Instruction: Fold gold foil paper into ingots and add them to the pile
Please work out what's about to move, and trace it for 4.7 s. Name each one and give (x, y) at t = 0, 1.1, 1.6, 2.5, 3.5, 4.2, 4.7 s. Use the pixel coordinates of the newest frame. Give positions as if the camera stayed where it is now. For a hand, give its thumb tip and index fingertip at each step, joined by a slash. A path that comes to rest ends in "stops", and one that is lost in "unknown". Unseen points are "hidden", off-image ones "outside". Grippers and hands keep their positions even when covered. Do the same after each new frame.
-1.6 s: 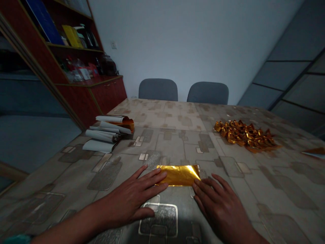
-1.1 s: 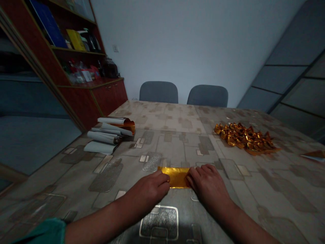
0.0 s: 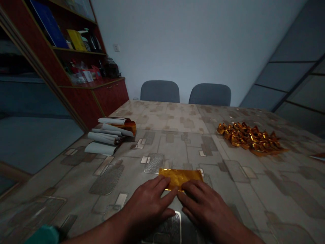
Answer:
left hand: (174, 210)/(177, 190) (165, 186)/(163, 189) (164, 189)/(166, 194) (169, 193)/(166, 197) (165, 193)/(162, 197) (166, 183)/(167, 183) (166, 181)/(164, 179)
right hand: (183, 205)/(179, 200) (184, 190)/(189, 191) (178, 190)/(181, 201) (173, 192)/(177, 204) (183, 191)/(181, 206) (179, 188)/(180, 198) (182, 187)/(180, 193)

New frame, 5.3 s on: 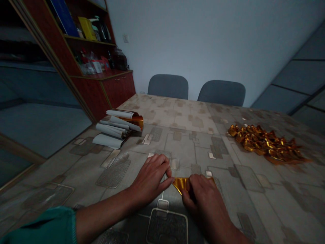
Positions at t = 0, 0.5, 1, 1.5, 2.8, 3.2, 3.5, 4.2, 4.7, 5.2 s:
gold foil paper sheet: (183, 184) (181, 183) (185, 186) (182, 186) (187, 184) (185, 181) (186, 182) (188, 179) (191, 180) (186, 174)
left hand: (171, 179)/(169, 178) (174, 177)/(173, 178) (170, 202)/(186, 192) (173, 211)/(191, 199) (165, 213)/(178, 188) (163, 220)/(180, 189) (164, 219)/(178, 191) (176, 178)/(178, 176) (174, 177)/(177, 176) (175, 163)/(177, 161)
right hand: (189, 187)/(188, 192) (185, 183)/(186, 189) (189, 186)/(184, 188) (186, 185)/(185, 184) (202, 175)/(192, 174) (187, 202)/(180, 198) (206, 209)/(195, 201) (192, 185)/(193, 173) (193, 182)/(194, 176) (194, 176)/(200, 173)

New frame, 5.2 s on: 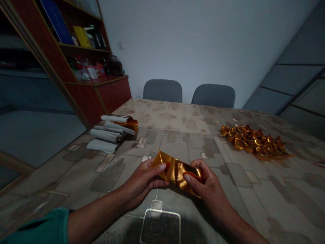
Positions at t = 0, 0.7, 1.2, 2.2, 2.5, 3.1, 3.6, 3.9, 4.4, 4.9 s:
gold foil paper sheet: (178, 174) (178, 177) (187, 198) (179, 187) (174, 202) (166, 194) (165, 193) (164, 193) (166, 189) (165, 193)
left hand: (167, 163)/(170, 162) (172, 170)/(176, 174) (180, 189)/(181, 196) (171, 173)/(169, 180) (171, 178)/(164, 175) (165, 180)/(168, 185) (146, 212)/(149, 217) (147, 208)/(147, 218) (155, 222)/(163, 213) (156, 239)/(162, 217)
right hand: (185, 175)/(192, 172) (183, 178)/(188, 179) (181, 180)/(185, 188) (191, 172)/(185, 161) (180, 193)/(171, 191) (168, 208)/(165, 207) (171, 199)/(174, 206) (173, 198)/(174, 205) stops

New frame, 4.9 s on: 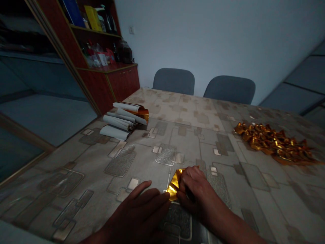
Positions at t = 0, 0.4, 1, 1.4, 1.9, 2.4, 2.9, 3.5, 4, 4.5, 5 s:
gold foil paper sheet: (175, 184) (174, 185) (174, 186) (175, 185) (177, 184) (178, 182) (181, 181) (181, 184) (184, 178) (184, 180) (182, 182)
left hand: (167, 227)/(173, 207) (160, 222)/(170, 203) (165, 231)/(168, 204) (166, 232)/(175, 201) (161, 239)/(177, 200) (160, 242)/(178, 199) (169, 208)/(172, 203) (181, 193)/(183, 176) (180, 193)/(182, 176) (180, 196)/(181, 175) (177, 190)/(182, 169)
right hand: (183, 191)/(184, 195) (181, 189)/(183, 195) (182, 190)/(184, 196) (181, 189)/(182, 190) (182, 191)/(180, 193) (184, 205)/(175, 201) (190, 203)/(177, 194) (189, 180)/(184, 172) (187, 196)/(181, 192) (194, 202)/(191, 203) (193, 175)/(189, 170)

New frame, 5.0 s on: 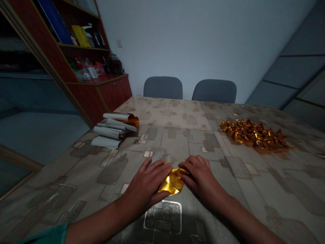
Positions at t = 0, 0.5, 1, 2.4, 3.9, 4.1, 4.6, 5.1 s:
gold foil paper sheet: (173, 182) (181, 167) (181, 175) (178, 183) stops
left hand: (168, 190)/(172, 169) (175, 165)/(170, 161) (169, 174)/(170, 183) (170, 189)/(171, 192) (176, 182)/(175, 186) (174, 184)/(179, 183) (174, 183)/(177, 184) (174, 184)/(176, 185)
right hand: (183, 174)/(179, 170) (192, 170)/(196, 173) (193, 173)/(192, 181) (189, 189)/(187, 197) (183, 181)/(181, 183) (182, 181)/(181, 181) (184, 177)/(181, 176) (185, 179)/(186, 183)

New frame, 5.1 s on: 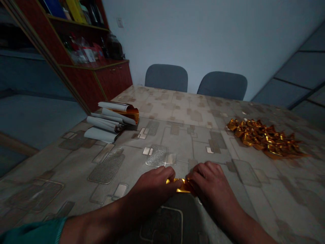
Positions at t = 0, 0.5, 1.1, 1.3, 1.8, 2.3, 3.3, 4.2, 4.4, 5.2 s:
gold foil paper sheet: (182, 186) (179, 185) (180, 183) (178, 183) (174, 185) (177, 185) (187, 185) (187, 181) (188, 180) (187, 188)
left hand: (175, 186)/(177, 187) (176, 188)/(178, 185) (174, 197)/(183, 192) (174, 200)/(183, 195) (159, 201)/(173, 195) (176, 185)/(174, 183) (186, 181)/(177, 183) (184, 176)/(176, 180) (185, 179)/(178, 181) (182, 194)/(181, 197)
right hand: (187, 181)/(189, 186) (183, 186)/(186, 186) (185, 188)/(188, 191) (185, 186)/(187, 189) (187, 187)/(181, 185) (185, 186)/(182, 184) (203, 169)/(199, 183) (197, 183)/(189, 179) (191, 183)/(185, 185) (192, 189)/(192, 199)

